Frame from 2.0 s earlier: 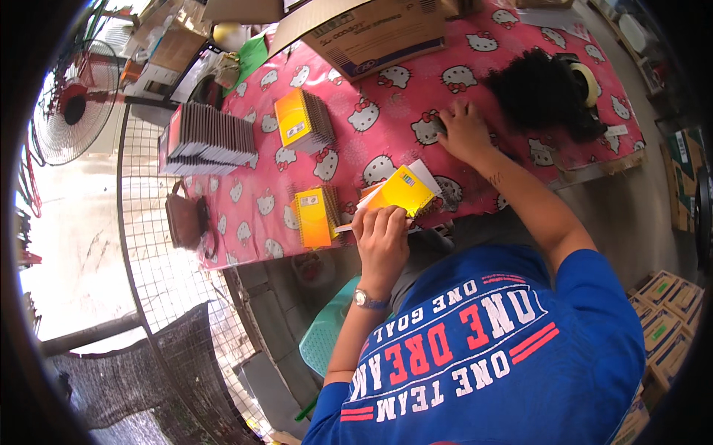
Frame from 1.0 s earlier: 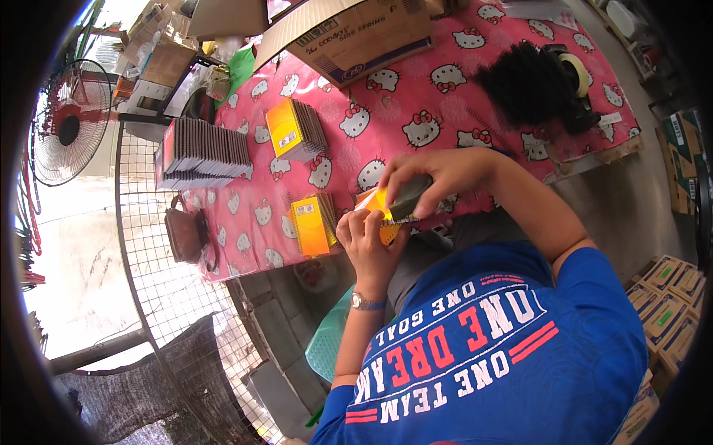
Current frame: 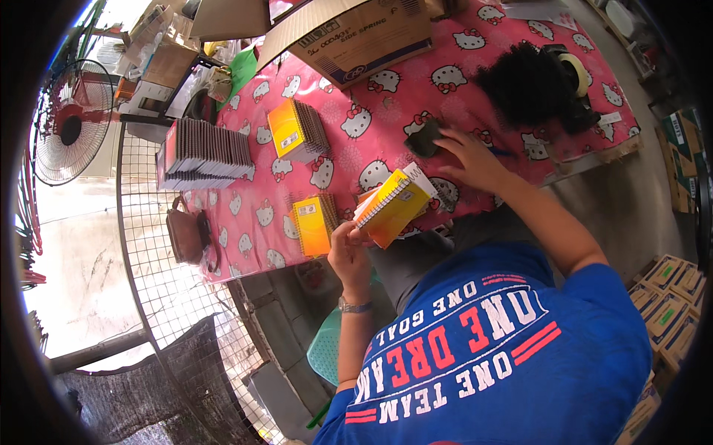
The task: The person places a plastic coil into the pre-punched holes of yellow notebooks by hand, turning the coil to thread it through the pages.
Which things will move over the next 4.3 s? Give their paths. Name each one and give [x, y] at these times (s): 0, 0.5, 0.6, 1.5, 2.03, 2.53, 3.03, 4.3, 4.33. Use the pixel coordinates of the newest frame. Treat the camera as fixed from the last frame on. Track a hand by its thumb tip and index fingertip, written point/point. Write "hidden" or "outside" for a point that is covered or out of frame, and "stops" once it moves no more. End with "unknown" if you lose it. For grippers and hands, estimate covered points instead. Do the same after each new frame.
blue-handled pliers: [499, 151] [480, 148] [466, 161] [392, 252] [483, 173] [503, 168] stops
yellow notebook: [390, 208] [389, 205] [387, 208] [393, 203] [313, 220] [315, 227] stops
yellow notebook: [410, 202] [410, 202] [410, 202] [410, 202] [410, 202] [407, 199] [420, 199] [392, 205] [395, 205]
black plastic coil: [384, 200] [380, 202] [380, 203] [380, 194] [311, 223] hidden hidden hidden hidden
black plastic coil: hidden hidden hidden hidden hidden hidden hidden [425, 148] [421, 166]
left hand: [361, 231]/[354, 223] [370, 223]/[356, 213] [367, 226]/[352, 215] [358, 228]/[360, 216] [293, 214]/[291, 209] [407, 224]/[405, 212] [376, 221]/[379, 203] [409, 214]/[394, 202] [408, 217]/[393, 202]
right hand: [443, 172]/[438, 143] [481, 173]/[482, 135] [468, 186]/[470, 142] [405, 261]/[387, 233] [477, 182]/[473, 154] [476, 129]/[474, 116] [478, 113]/[479, 103] [439, 176]/[430, 154] [438, 181]/[426, 160]

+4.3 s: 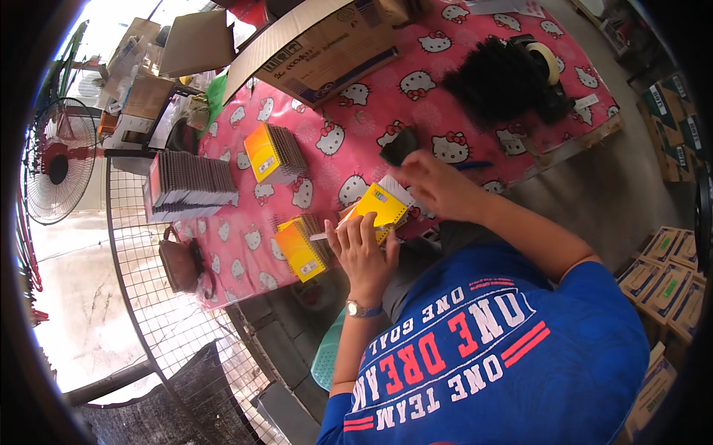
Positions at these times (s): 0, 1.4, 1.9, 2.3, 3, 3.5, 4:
dark rubber block: [399, 146] [399, 146] [395, 153] [402, 210] [383, 209] [362, 214] [387, 134]
yellow notebook: [348, 231] [349, 238] [343, 240] [369, 233] [369, 234] [369, 235] [372, 223]
black plastic coil: [394, 178] [390, 225] [390, 222] [383, 226] [383, 226] [379, 226] [370, 213]
left hand: [387, 230]/[371, 217] [380, 232]/[371, 219] [381, 232]/[366, 222] [389, 232]/[372, 218] [376, 235]/[357, 221] [352, 237]/[341, 224] [346, 231]/[339, 221]
right hand: [413, 190]/[399, 171] [399, 227]/[377, 206] [401, 167]/[388, 147] [424, 211]/[380, 217] [413, 206]/[390, 206] [390, 210]/[374, 210] [402, 157]/[387, 147]

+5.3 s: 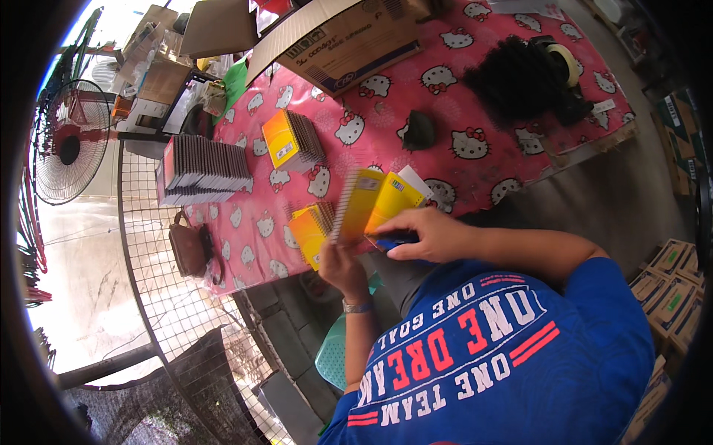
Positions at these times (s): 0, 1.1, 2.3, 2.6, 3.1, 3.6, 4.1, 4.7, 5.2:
blue-handled pliers: [392, 238] [485, 170] stops
yellow notebook: [358, 207] [311, 238] stops
yellow notebook: [393, 202] [404, 202] [402, 213] [391, 216] [370, 227] [368, 223] [374, 222] [380, 224] [381, 221]
black plastic coil: hidden hidden [433, 105] [434, 104] [439, 115] [404, 202] [403, 213] [414, 212] [411, 219]
left hand: [333, 242]/[336, 237] [399, 230]/[397, 218] [400, 206]/[375, 216] [404, 207]/[380, 214] [405, 218]/[391, 216] [390, 224]/[385, 214] [390, 226]/[383, 215] [394, 227]/[390, 214] [399, 232]/[389, 214]
right hand: [395, 251]/[382, 227] [482, 99]/[478, 89] [435, 109]/[436, 93] [430, 115]/[436, 98] [444, 100]/[436, 96] [413, 192]/[397, 191] [415, 210]/[398, 210] [424, 153]/[424, 133] [430, 145]/[417, 128]

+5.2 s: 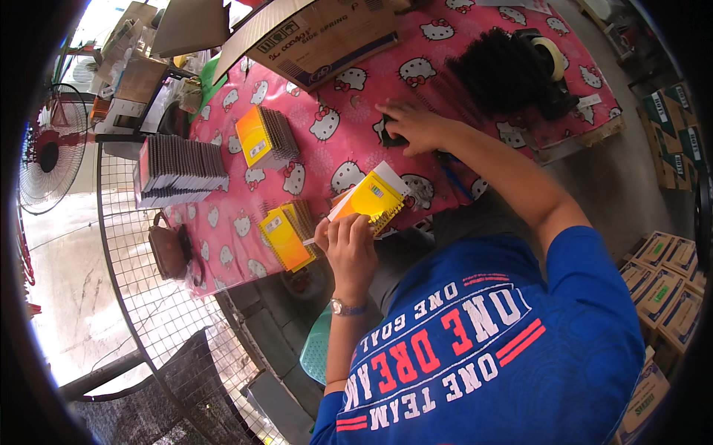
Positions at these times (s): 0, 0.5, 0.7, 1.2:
dark rubber block: [392, 131] [384, 209] [386, 211] [369, 202]
yellow notebook: [345, 229] [360, 228] stops
black plastic coil: [387, 217] [375, 220] [370, 221] [358, 224]
left hand: [375, 231]/[364, 213] [371, 227]/[355, 215] [370, 228]/[354, 216] [346, 231]/[334, 221]
right hand: [406, 140]/[393, 123] [401, 213]/[372, 212] [403, 214]/[371, 215] [389, 218]/[356, 217]

